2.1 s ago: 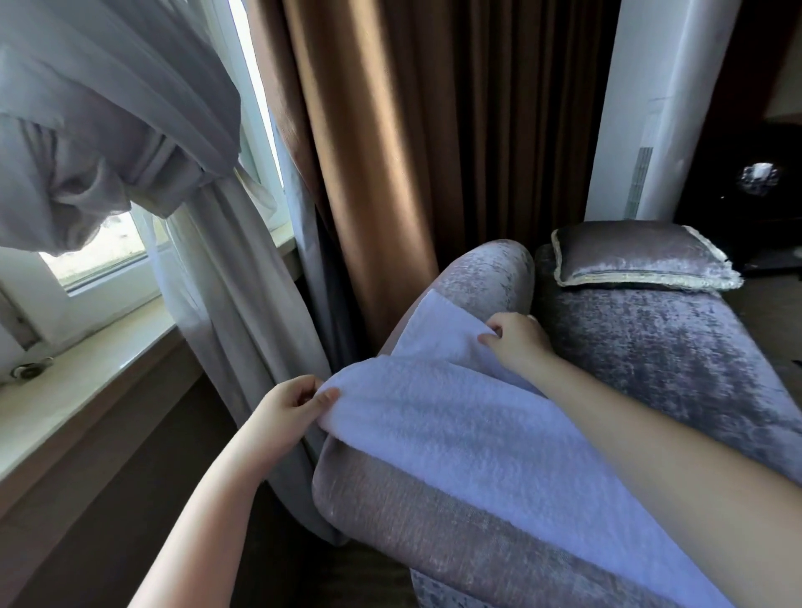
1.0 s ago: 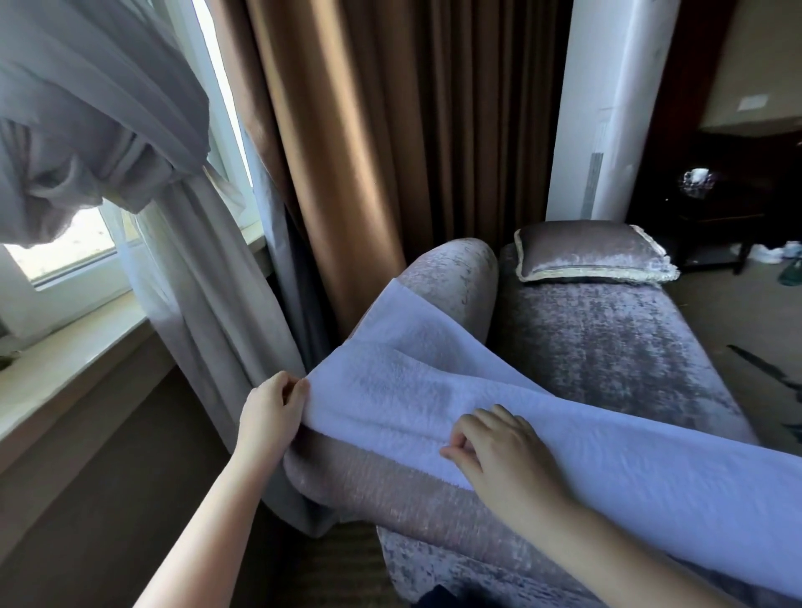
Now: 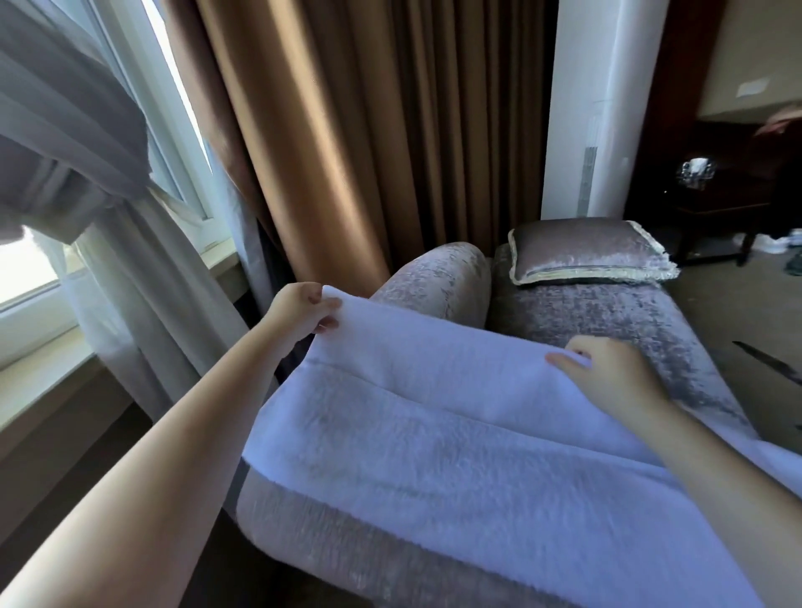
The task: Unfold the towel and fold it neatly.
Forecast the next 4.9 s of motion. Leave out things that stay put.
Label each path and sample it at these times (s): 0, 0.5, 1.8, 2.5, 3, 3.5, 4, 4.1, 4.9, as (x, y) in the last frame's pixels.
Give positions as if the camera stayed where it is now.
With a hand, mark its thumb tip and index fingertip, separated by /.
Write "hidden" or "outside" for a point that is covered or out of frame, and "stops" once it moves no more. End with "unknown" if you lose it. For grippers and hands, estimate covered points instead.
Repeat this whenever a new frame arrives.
white towel with purple flower: (539, 458) (541, 506) (536, 513) (630, 551) (653, 547) (653, 550) (629, 541) (617, 535) (587, 524)
left hand: (337, 302)/(328, 309) (273, 388)/(283, 373) (691, 544)/(670, 520) outside outside outside (777, 523)/(727, 498) (795, 519)/(726, 499) (653, 430)/(605, 452)
right hand: (549, 354)/(578, 375) (520, 515)/(521, 515) outside outside outside outside outside outside outside

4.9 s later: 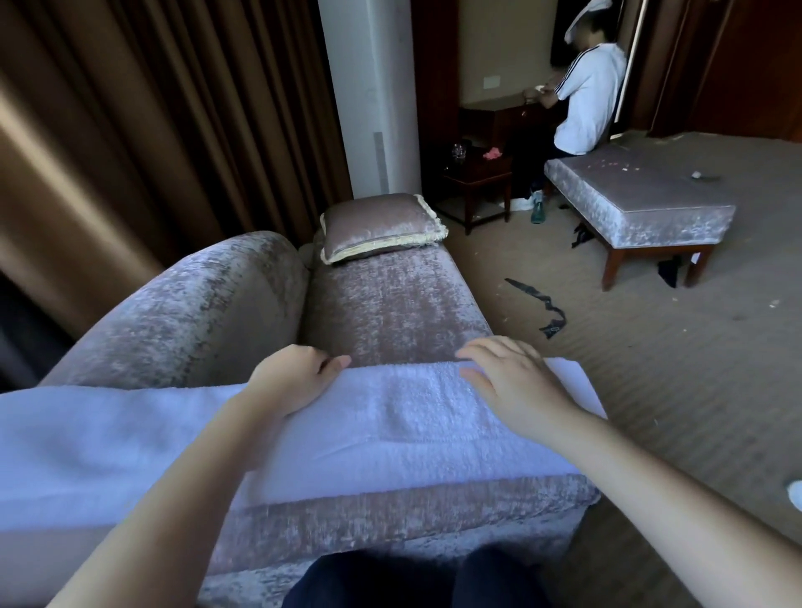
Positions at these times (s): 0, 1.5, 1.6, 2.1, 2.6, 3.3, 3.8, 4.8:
white towel with purple flower: (294, 441) (284, 442) (287, 441) (270, 443) (304, 439) (287, 454) (301, 451) (227, 454)
left hand: (346, 353)/(322, 382) (55, 359)/(26, 395) (73, 354)/(54, 371) (420, 384)/(414, 389) (449, 391)/(446, 385) (461, 350)/(471, 362) (349, 331)/(319, 358) (345, 385)/(332, 362)
right hand: (462, 365)/(454, 346) (284, 384)/(293, 387) (300, 376)/(307, 385) (502, 354)/(538, 369) (575, 400)/(574, 411) (582, 334)/(575, 341) (431, 448)/(455, 370) (435, 391)/(428, 397)

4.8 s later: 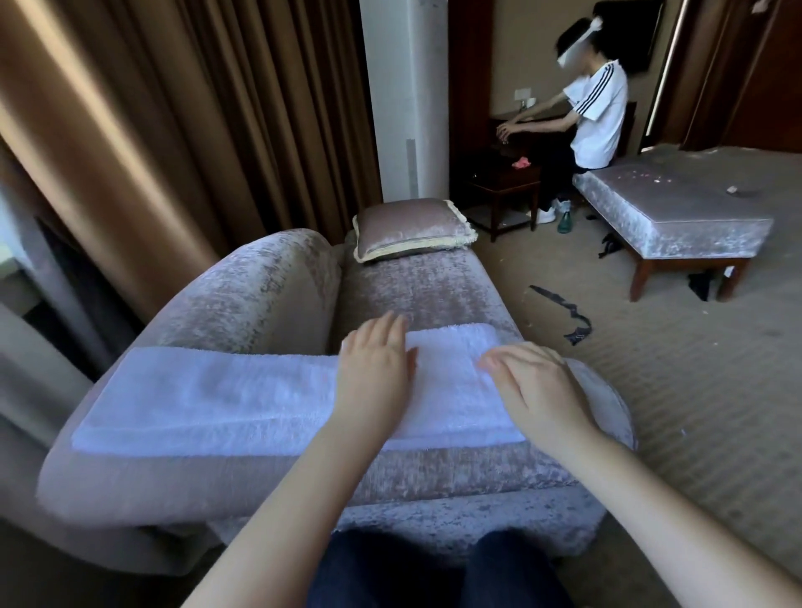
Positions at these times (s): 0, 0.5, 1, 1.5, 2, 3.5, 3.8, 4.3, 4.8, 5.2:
white towel with purple flower: (307, 401) (308, 403) (323, 401) (346, 401) (347, 406) (432, 387) (427, 383) (429, 383) (425, 389) (421, 389)
left hand: (407, 352)/(392, 333) (422, 377)/(403, 375) (310, 348)/(315, 332) (109, 406)/(92, 414) (127, 356)/(100, 378) (392, 378)/(365, 358) (447, 407)/(442, 384) (475, 422)/(484, 418) (354, 317)/(353, 342) (338, 311)/(321, 347)
right hand: (491, 355)/(479, 366) (458, 363)/(454, 340) (400, 352)/(398, 338) (324, 355)/(322, 344) (330, 356)/(319, 340) (500, 333)/(515, 350) (519, 329)/(500, 320) (512, 327)/(496, 326) (490, 327)/(521, 344) (489, 309)/(492, 321)

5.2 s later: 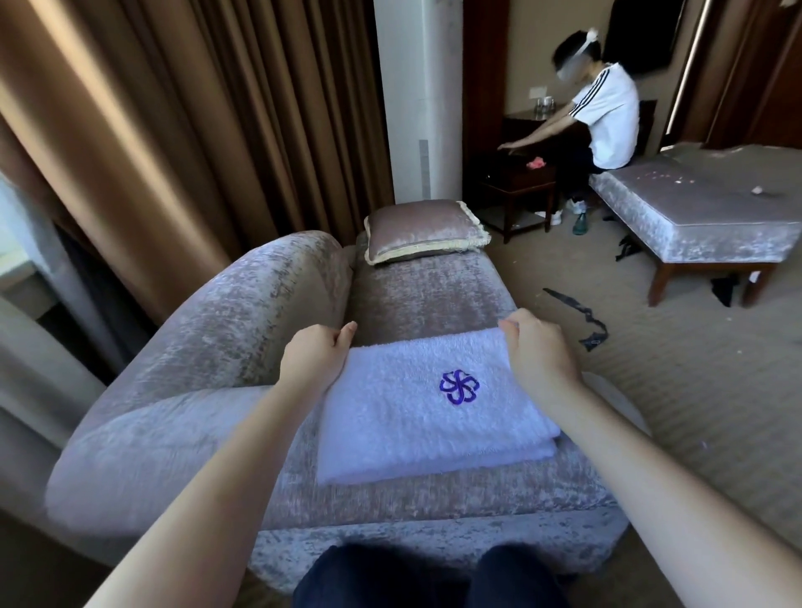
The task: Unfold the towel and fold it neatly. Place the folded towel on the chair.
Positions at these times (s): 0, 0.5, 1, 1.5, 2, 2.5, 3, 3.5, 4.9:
white towel with purple flower: (432, 404) (433, 401) (455, 478) outside outside hidden hidden hidden hidden
left hand: (348, 321)/(330, 358) (356, 394)/(337, 422) (358, 494)/(359, 487) (504, 572)/(512, 551) outside unknown
right hand: (505, 321)/(507, 334) (515, 387)/(550, 420) (560, 485)/(559, 500) outside outside unknown

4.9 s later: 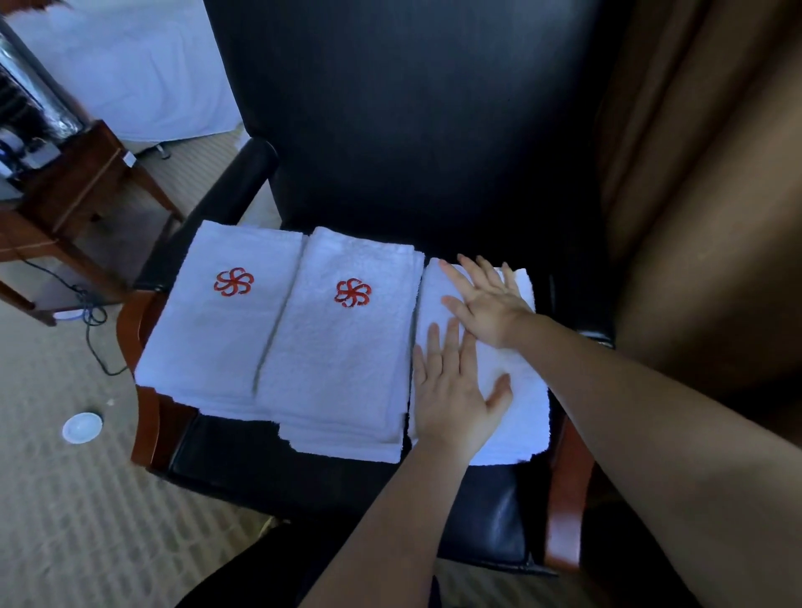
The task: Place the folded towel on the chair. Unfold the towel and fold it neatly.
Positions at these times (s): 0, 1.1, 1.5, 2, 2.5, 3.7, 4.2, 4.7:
left hand: (503, 375)/(466, 329) (505, 393)/(457, 332) (433, 425)/(405, 356) (207, 548)/(144, 446) outside unknown
right hand: (448, 297)/(444, 261) (463, 308)/(457, 268) (468, 320)/(463, 277) (343, 404)/(345, 334) outside unknown

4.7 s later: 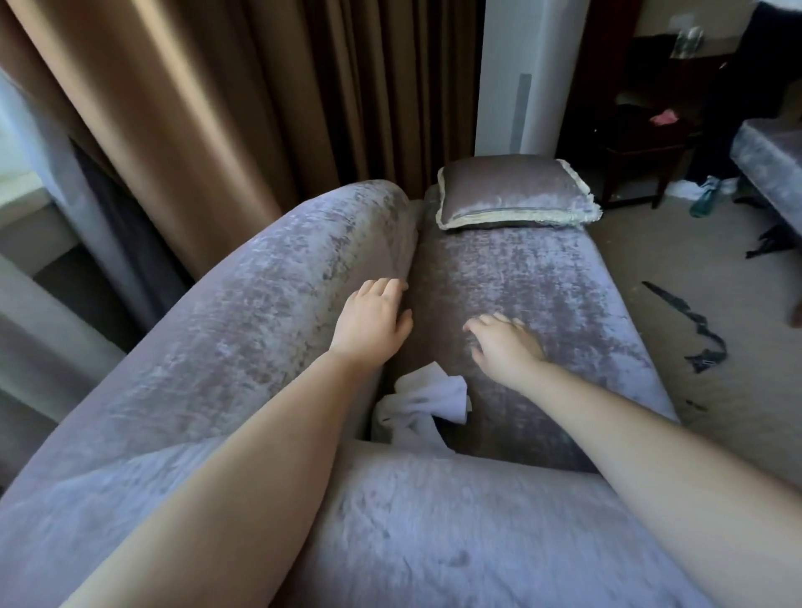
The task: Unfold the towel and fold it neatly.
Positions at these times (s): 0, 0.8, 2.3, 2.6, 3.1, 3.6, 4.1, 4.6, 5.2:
white towel with red flower: (420, 407) (418, 434) outside outside outside outside outside outside outside
left hand: (403, 314)/(396, 295) (428, 373)/(432, 349) outside outside outside outside outside (354, 393)/(384, 361) (378, 521)/(363, 476)
right hand: (473, 339)/(464, 323) (445, 383)/(445, 385) outside outside outside outside outside outside outside

